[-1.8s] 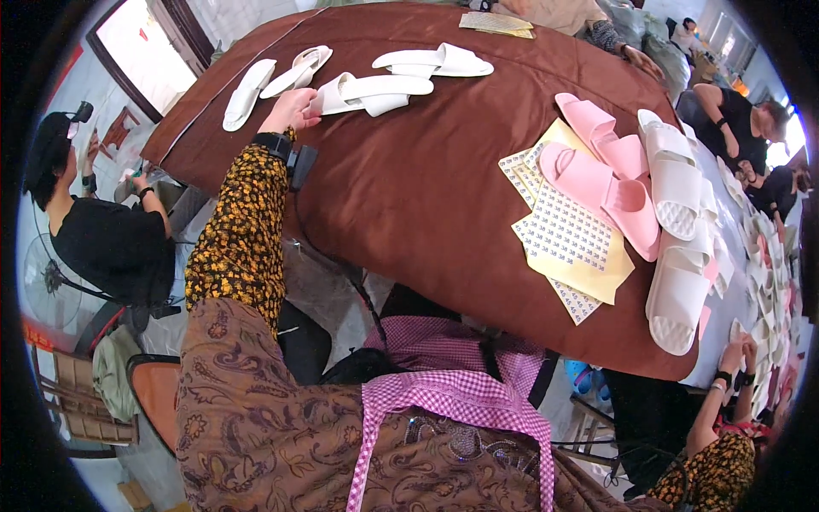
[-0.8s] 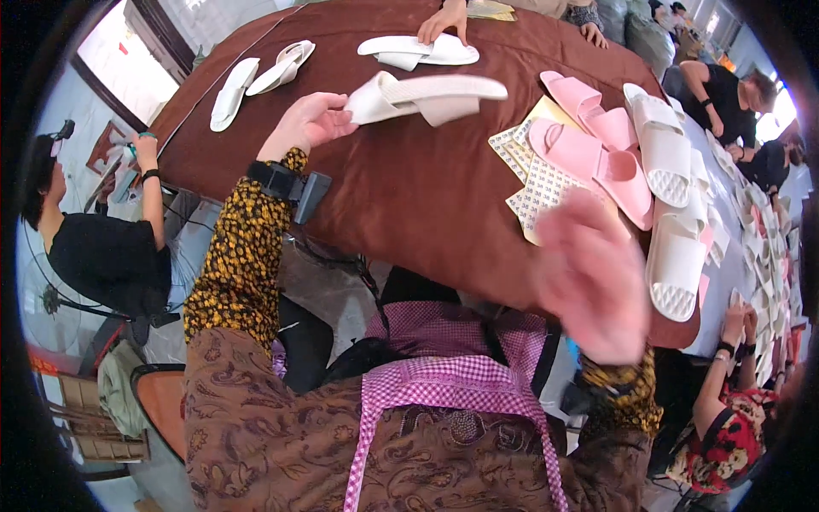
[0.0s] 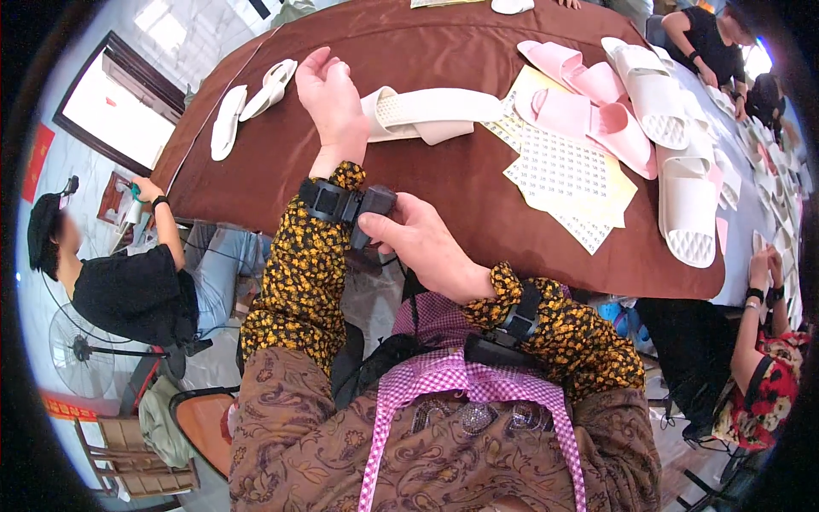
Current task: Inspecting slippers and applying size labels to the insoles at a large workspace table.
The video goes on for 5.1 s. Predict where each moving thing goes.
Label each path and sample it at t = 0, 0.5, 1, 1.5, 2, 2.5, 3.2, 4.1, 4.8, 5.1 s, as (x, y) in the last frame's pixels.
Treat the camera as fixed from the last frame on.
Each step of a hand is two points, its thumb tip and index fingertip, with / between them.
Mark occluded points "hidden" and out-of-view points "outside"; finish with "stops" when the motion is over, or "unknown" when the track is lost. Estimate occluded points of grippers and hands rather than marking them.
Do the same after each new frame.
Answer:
left hand: (342, 65)/(327, 51) (389, 67)/(396, 40) (412, 70)/(413, 55) (467, 93)/(471, 72) (498, 99)/(501, 89) (552, 264)/(580, 240) (573, 447)/(601, 425) (581, 440)/(591, 438) (573, 443)/(589, 443) (558, 384)/(582, 375)
right hand: (363, 219)/(369, 219) (364, 218)/(368, 228) (361, 232)/(378, 219) (378, 225)/(390, 219) (382, 241)/(389, 212) (465, 205)/(459, 197) (428, 313)/(397, 276) (444, 292)/(461, 266) (424, 287)/(412, 287) (470, 123)/(455, 136)

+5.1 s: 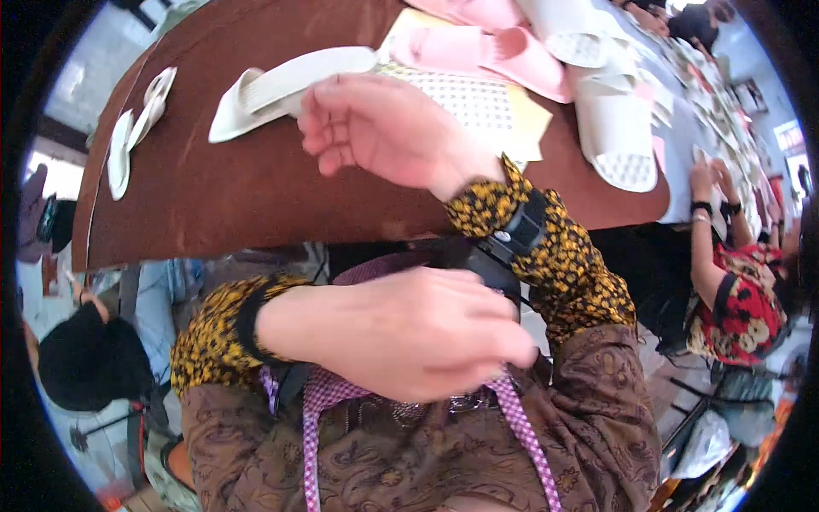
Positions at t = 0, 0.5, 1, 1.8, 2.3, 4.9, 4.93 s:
white slide slipper: (253, 109) (253, 109) (259, 109) (264, 93) (299, 147) (287, 137) (287, 137)
white slide slipper: (314, 69) (314, 69) (312, 77) (354, 13) (425, 108) (368, 125) (368, 125)
left hand: (487, 372)/(512, 359) (246, 117)/(244, 106) (227, 101)/(218, 111) (194, 117)/(199, 97) (248, 92)/(260, 67) (414, 197)/(417, 172) (414, 197)/(417, 171)
right hand: (319, 90)/(306, 111) outside (393, 77)/(380, 47) outside (410, 11)/(400, 3) (453, 161)/(438, 151) (452, 161)/(438, 152)

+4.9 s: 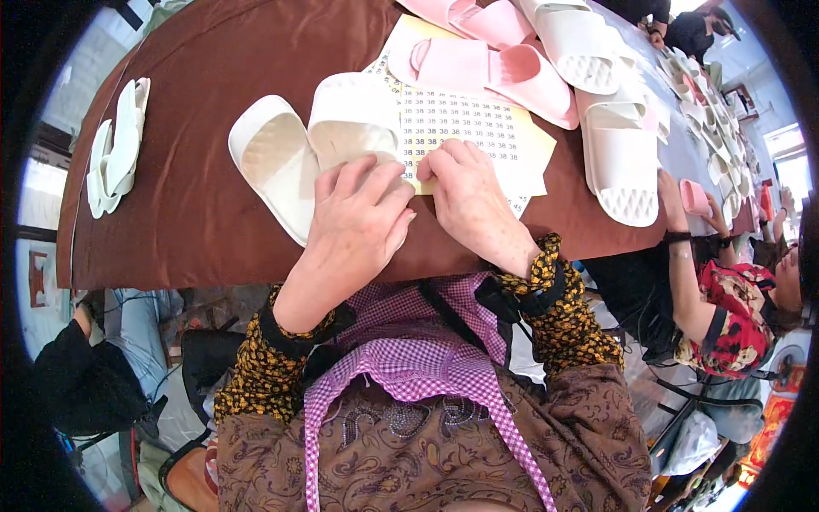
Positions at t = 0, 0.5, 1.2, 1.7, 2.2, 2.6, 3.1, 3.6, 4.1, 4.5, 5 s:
white slide slipper: (279, 166) (279, 166) (279, 166) (279, 166) (279, 166) (279, 166) (279, 166) (279, 166) (279, 166) (279, 166) (304, 160)
white slide slipper: (358, 143) (358, 144) (358, 144) (380, 157) (376, 158) (375, 152) (378, 149) (376, 148) (377, 154) (379, 152) (385, 150)
small size 38 sticker: hidden hidden hidden (449, 160) (409, 172) (408, 169) (405, 168) (405, 167) (404, 166) (406, 162) (409, 156)

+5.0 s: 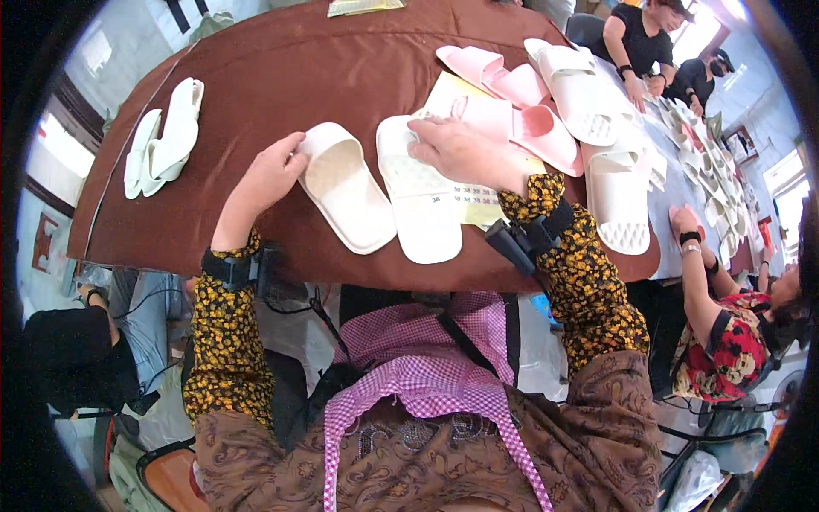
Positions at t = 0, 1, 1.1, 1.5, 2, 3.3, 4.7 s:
white slide slipper: (346, 188) (311, 172) (318, 174) (317, 178) (335, 163) (586, 98) (586, 98)
white slide slipper: (420, 188) (428, 109) (415, 116) (364, 161) (375, 153) (605, 96) (605, 96)
white slide slipper: (170, 151) (170, 151) (170, 151) (170, 151) (170, 151) (169, 139) (348, 122)
white slide slipper: (183, 119) (183, 119) (183, 119) (183, 119) (183, 119) (176, 115) (403, 164)
small size 38 sticker: (435, 198) (420, 139) (398, 139) (330, 177) hidden hidden hidden
left hand: (299, 154)/(300, 139) (255, 178)/(260, 180) (265, 178)/(268, 179) (280, 192)/(273, 182) (286, 180)/(285, 169) (185, 156)/(169, 145) (206, 144)/(245, 124)
right hand: (416, 143)/(413, 121) (479, 73)/(495, 89) (469, 88)/(486, 104) (402, 144)/(412, 159) (397, 142)/(398, 156) (609, 76)/(588, 52) (485, 122)/(471, 120)

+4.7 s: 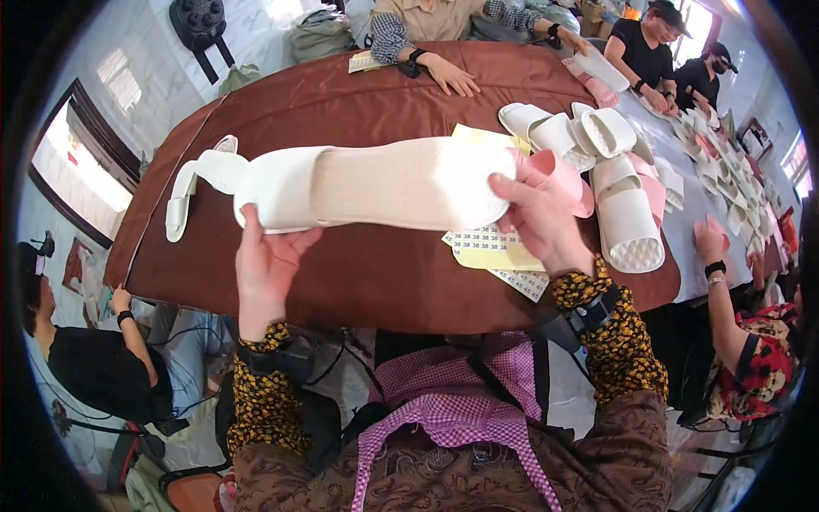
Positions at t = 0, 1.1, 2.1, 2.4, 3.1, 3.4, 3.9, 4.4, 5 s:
white slide slipper: (371, 187) (369, 226) (314, 260) (306, 200) (336, 253) (324, 253) (331, 249) stops
white slide slipper: (422, 223) (423, 236) (350, 205) (348, 227) (410, 226) (394, 231) (413, 251) (419, 244) (420, 236)
left hand: (247, 205)/(281, 187) (341, 247)/(347, 247) (321, 207)/(314, 209) (281, 191)/(301, 198) (338, 261)/(317, 227) (297, 248)/(281, 231) (299, 238)/(287, 213) (433, 291)/(438, 266) (446, 284)/(449, 263)
right hand: (493, 176)/(481, 175) (426, 316)/(408, 292) (501, 224)/(495, 209) (507, 217)/(500, 206) (454, 246)/(445, 226) (424, 220)/(422, 191) (409, 187)/(406, 172) (466, 237)/(456, 237) (467, 254)/(461, 249)

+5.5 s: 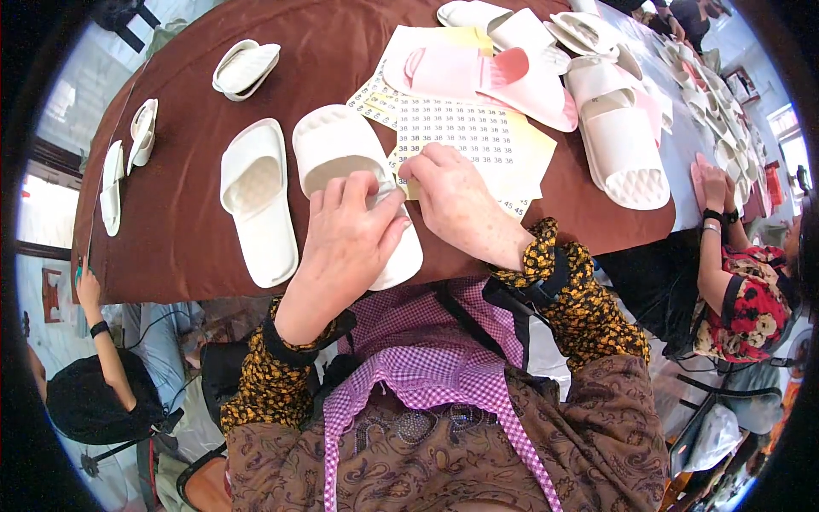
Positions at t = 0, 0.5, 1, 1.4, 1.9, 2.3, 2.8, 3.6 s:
white slide slipper: (348, 169) (347, 168) (345, 169) (351, 181) (353, 190) stops
small size 38 sticker: hidden hidden hidden (409, 179) (379, 209) stops
left hand: (398, 224)/(397, 200) (396, 225)/(396, 198) (399, 224)/(396, 199) (373, 231)/(368, 195) (361, 243)/(358, 220) (363, 243)/(374, 213) (363, 247)/(373, 218) (327, 240)/(326, 220)
right hand: (420, 187)/(410, 175) (418, 189)/(411, 177) (421, 184)/(412, 174) (434, 174)/(419, 169) (400, 201)/(388, 197) (398, 201)/(387, 195) (410, 224)/(390, 199) (420, 238)/(399, 216)

